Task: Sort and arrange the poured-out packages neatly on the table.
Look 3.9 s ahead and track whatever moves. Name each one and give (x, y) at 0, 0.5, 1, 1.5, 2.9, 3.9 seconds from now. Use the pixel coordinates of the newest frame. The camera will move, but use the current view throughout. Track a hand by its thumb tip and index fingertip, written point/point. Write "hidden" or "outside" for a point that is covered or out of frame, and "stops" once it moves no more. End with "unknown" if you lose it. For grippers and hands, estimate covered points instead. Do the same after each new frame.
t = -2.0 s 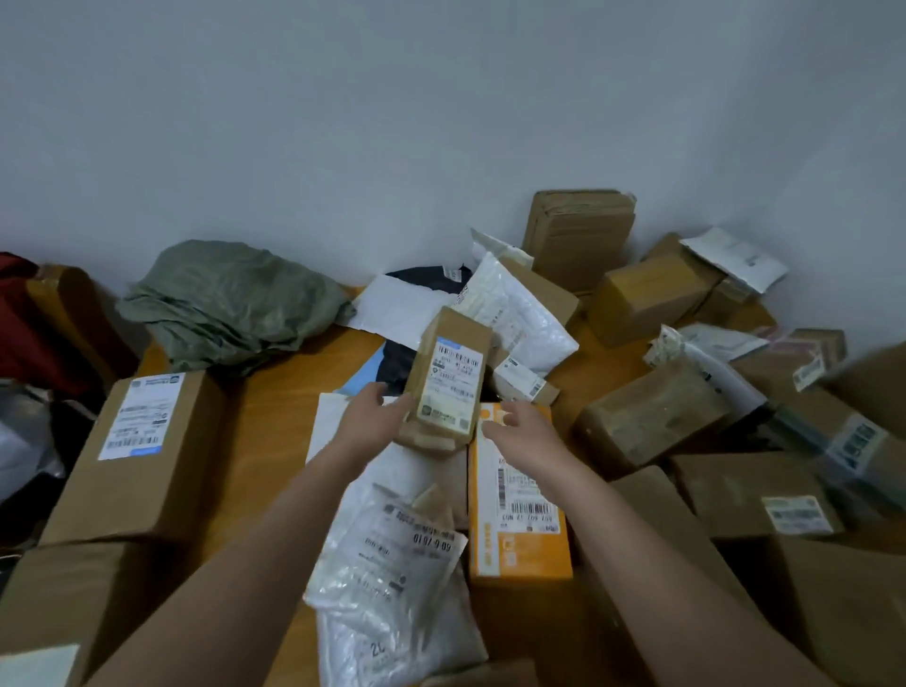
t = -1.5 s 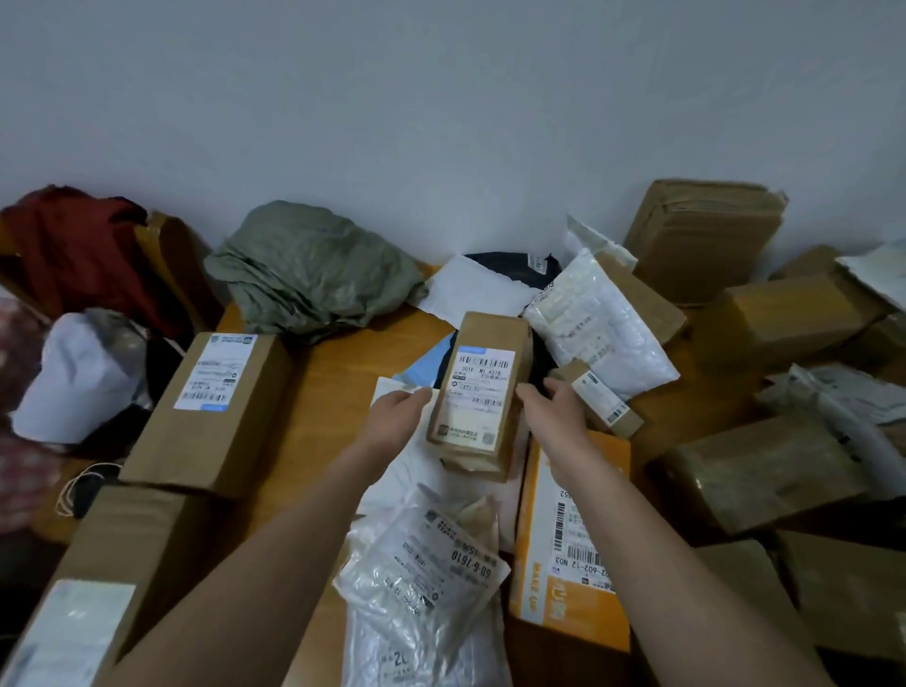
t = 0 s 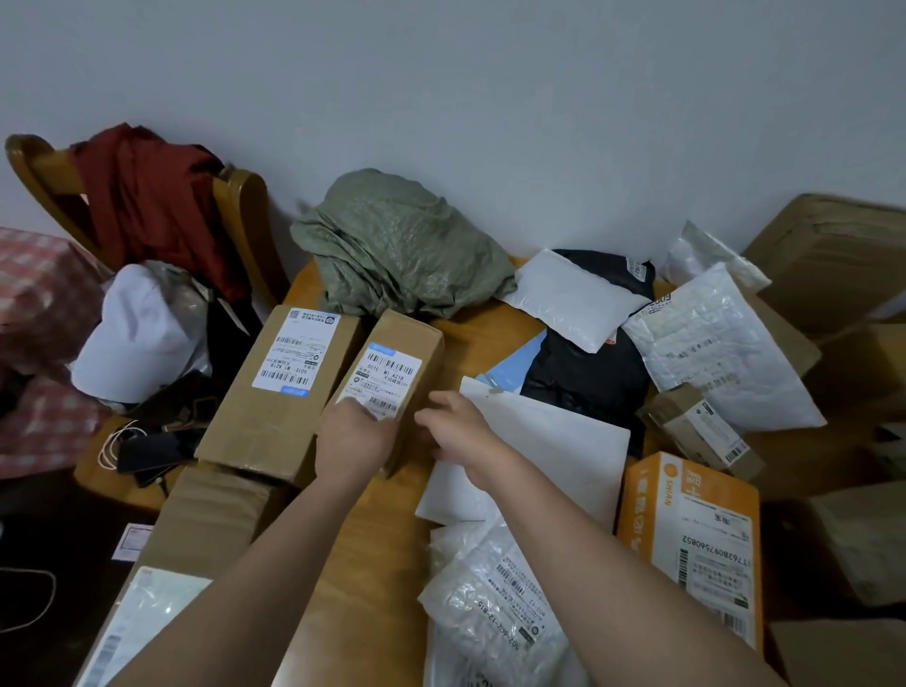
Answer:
orange box: (694, 552) (694, 552) (694, 552) (694, 552) (701, 522) (613, 503)
left hand: (391, 421)/(374, 423) (422, 404)/(404, 356) (412, 398)/(387, 386) (454, 391)/(443, 394) (679, 465)/(650, 477) (560, 449)/(535, 447)
right hand: (415, 416)/(427, 393) (504, 416)/(494, 403) (525, 431)/(508, 426) (564, 416)/(561, 399) (733, 460)/(706, 474) (704, 514)/(701, 492)

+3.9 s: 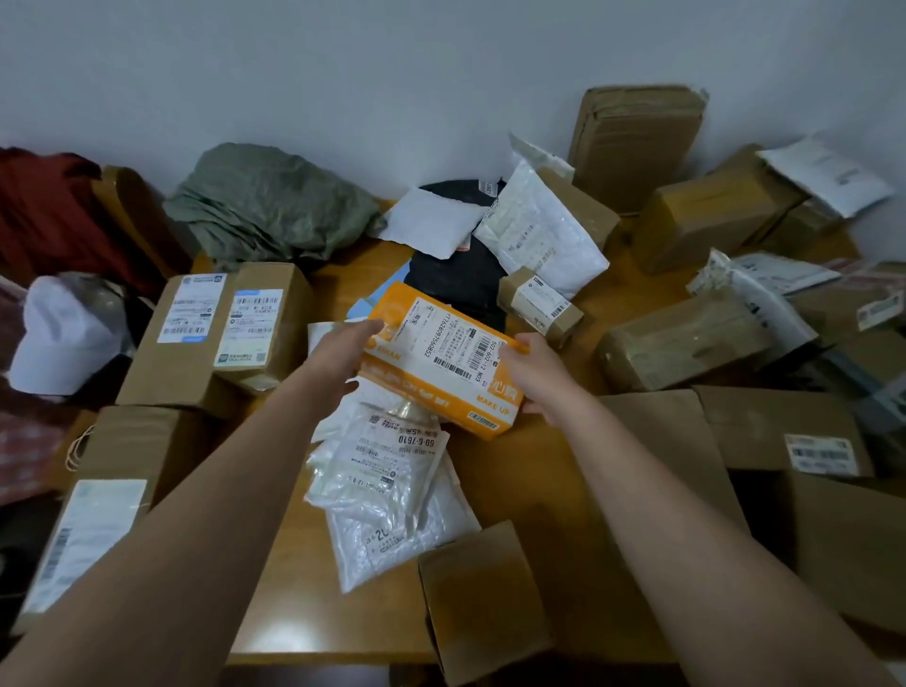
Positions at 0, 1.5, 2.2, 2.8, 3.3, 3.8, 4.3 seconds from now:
orange box: (443, 358) (273, 578) (223, 603) (215, 615) stops
small glossy white mailer: (379, 465) (379, 465) (379, 465) (379, 465) (379, 465) (379, 465) (433, 425)
left hand: (380, 319)/(372, 328) (234, 531)/(214, 510) (215, 518)/(208, 516) (232, 520)/(222, 521) (233, 506)/(222, 519) (272, 476)/(268, 477) (371, 445)/(350, 432)
right hand: (502, 346)/(513, 337) (353, 515)/(367, 507) (325, 562)/(332, 532) (315, 563)/(327, 527) (320, 556)/(332, 543) (339, 507)/(341, 497) (473, 440)/(479, 428)

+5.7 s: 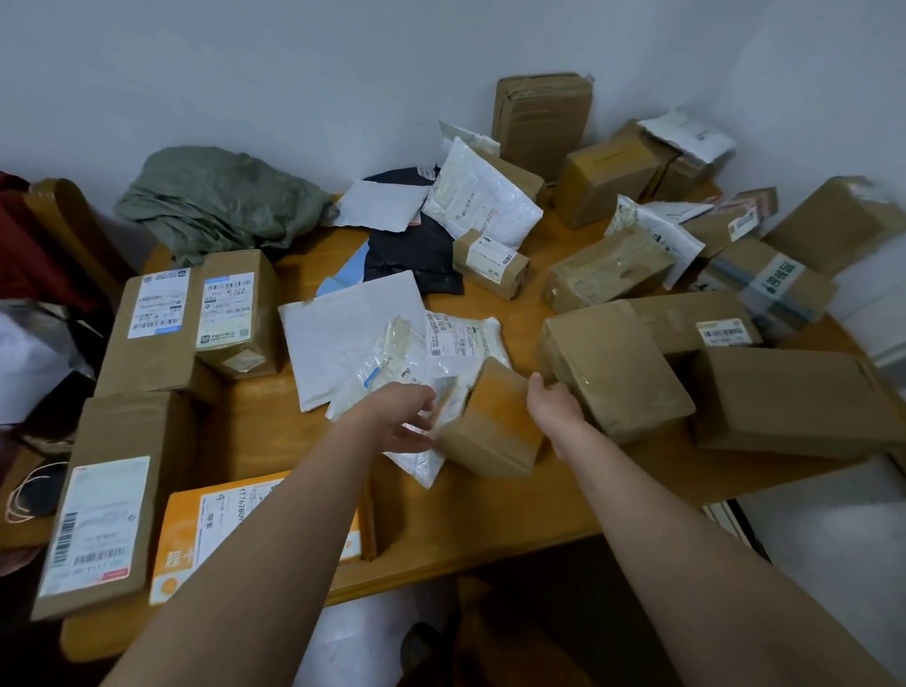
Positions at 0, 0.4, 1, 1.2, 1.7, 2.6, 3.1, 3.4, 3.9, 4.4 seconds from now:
small square box with orange tape: (490, 419) (494, 445) (488, 464) (482, 476) (474, 496) (418, 506) (406, 500) stops
plain brown cardboard box: (614, 368) (614, 368) (614, 368) (614, 368) (614, 368) (614, 368) (614, 368) (617, 371) (584, 382) (560, 393)
left hand: (433, 401)/(434, 413) (474, 422)/(441, 421) (458, 426)/(439, 445) (444, 445)/(428, 462) (431, 447)/(416, 465) (389, 418)/(386, 438) (418, 388)/(414, 398) (451, 359)/(446, 369) (565, 340)/(554, 361) (528, 328)/(520, 354)
right hand: (538, 374)/(552, 391) (549, 418)/(538, 429) (511, 415)/(513, 437) (504, 433)/(505, 451) (478, 429)/(493, 447) (446, 439)/(455, 448) (488, 408)/(494, 411) (543, 346)/(537, 351) (627, 317)/(623, 310) (591, 310)/(594, 316)

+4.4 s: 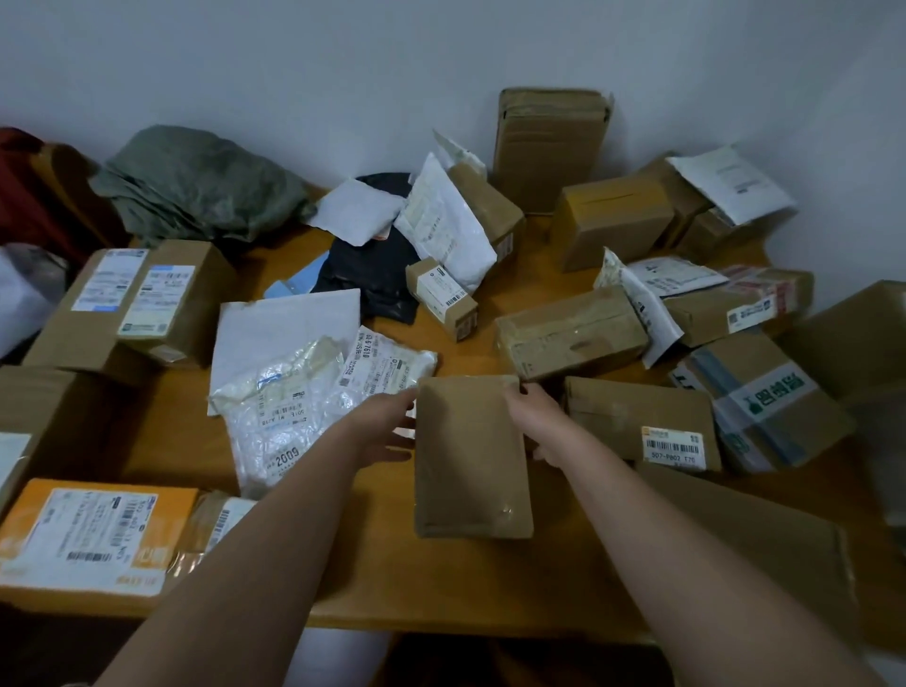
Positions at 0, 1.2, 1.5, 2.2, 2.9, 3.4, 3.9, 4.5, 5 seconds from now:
plain brown cardboard box: (471, 456) (452, 390) (452, 390) (452, 390) (452, 390) (452, 390) (452, 390) (452, 390) hidden
large white padded mailer: (443, 224) (443, 224) (441, 224) (353, 297) stops
brown box with red-marked label: (488, 208) (488, 208) (488, 208) (488, 208) (464, 252) (446, 252) stops
white bubble mailer with barcode: (731, 184) (731, 184) (731, 184) (731, 184) (731, 184) (731, 184) (731, 184) (747, 172) (676, 135)
left hand: (423, 386)/(421, 409) (407, 280)/(413, 305) (390, 244)/(395, 261) (413, 225)/(418, 239) (417, 206)/(440, 228) (479, 216)/(491, 226) (585, 220)/(595, 227) (665, 222)/(668, 224) (653, 119)/(654, 106)
right hand: (505, 380)/(524, 383) (507, 266)/(505, 278) (485, 220)/(471, 232) (503, 210)/(510, 210) (516, 247)/(514, 244) (568, 223)/(559, 215) (698, 223)/(688, 213) (749, 222)/(740, 204) (707, 189)/(687, 182)

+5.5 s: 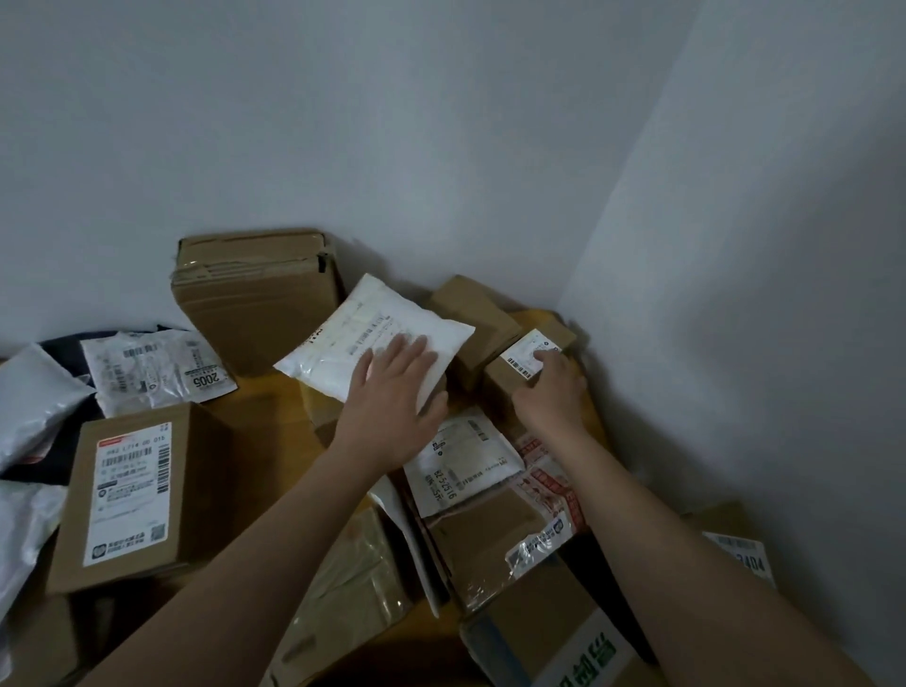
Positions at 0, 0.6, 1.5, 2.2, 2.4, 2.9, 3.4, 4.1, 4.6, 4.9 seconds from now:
white bubble mailer with barcode: (371, 344) (338, 382) (166, 537) stops
small yellow-taped box with label: (473, 323) (467, 324) (487, 315) (545, 300) stops
small flat box with white labels: (529, 357) (551, 353) (551, 353) (551, 353) (551, 353) (551, 353) (550, 368) (548, 375) (541, 370) (542, 366)
left hand: (447, 386)/(439, 345) (456, 372)/(443, 364) (427, 363)/(434, 354) (425, 362)/(431, 358) (426, 365)/(432, 360) (423, 358)/(431, 355) (440, 359)/(445, 366) (504, 368)/(506, 384) (494, 366)/(495, 378) (491, 368)/(488, 375)
right hand: (522, 386)/(538, 348) (501, 349)/(520, 336) (480, 356)/(522, 323) (502, 347)/(498, 351) (498, 360)/(499, 355) (485, 343)/(495, 305) (576, 365)/(589, 358) (567, 379)/(571, 380) (567, 366)/(566, 368) (588, 351)/(580, 358)

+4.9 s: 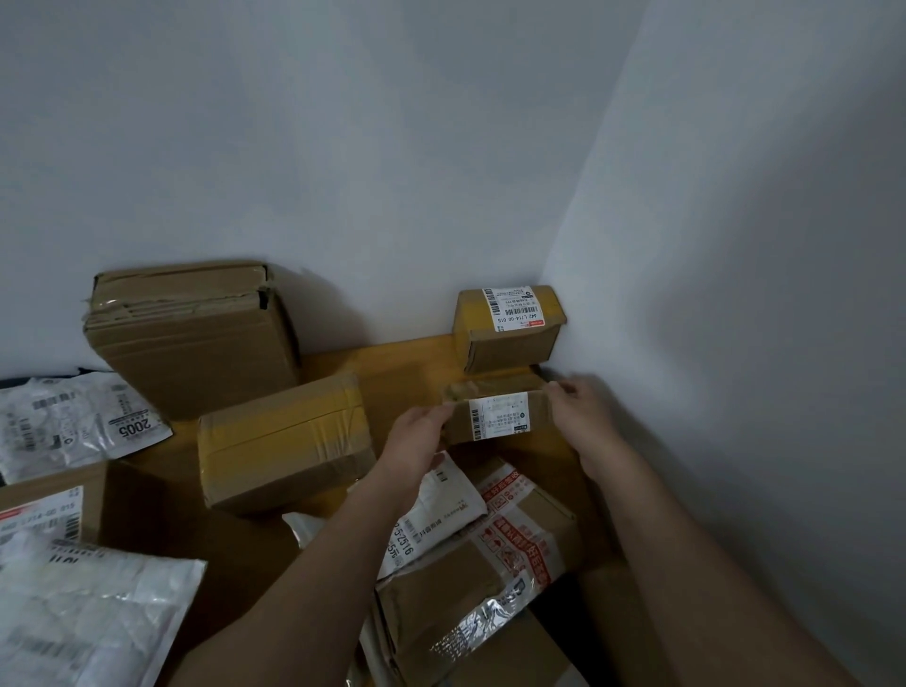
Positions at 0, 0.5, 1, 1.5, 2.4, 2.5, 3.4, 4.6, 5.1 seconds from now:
small flat box with white labels: (497, 411) (492, 406) (496, 418) (500, 404) (520, 381) stops
long brown box with yellow tape: (285, 441) (285, 441) (285, 441) (285, 441) (285, 441) (285, 441) (285, 441) (351, 428) (370, 390)
left hand: (449, 405)/(448, 410) (434, 396)/(446, 403) (442, 392)/(460, 406) (439, 388)/(444, 394) (440, 428)/(442, 441) (420, 445)/(419, 458) (275, 479)/(261, 472) (263, 453)/(291, 456) (298, 436)/(305, 436)
right hand: (551, 381)/(544, 386) (543, 383)/(533, 392) (547, 375)/(535, 388) (560, 368)/(581, 357) (523, 418)/(530, 413) (502, 426)/(500, 423) (456, 469)/(449, 459) (431, 415)/(425, 415) (437, 408)/(443, 407)

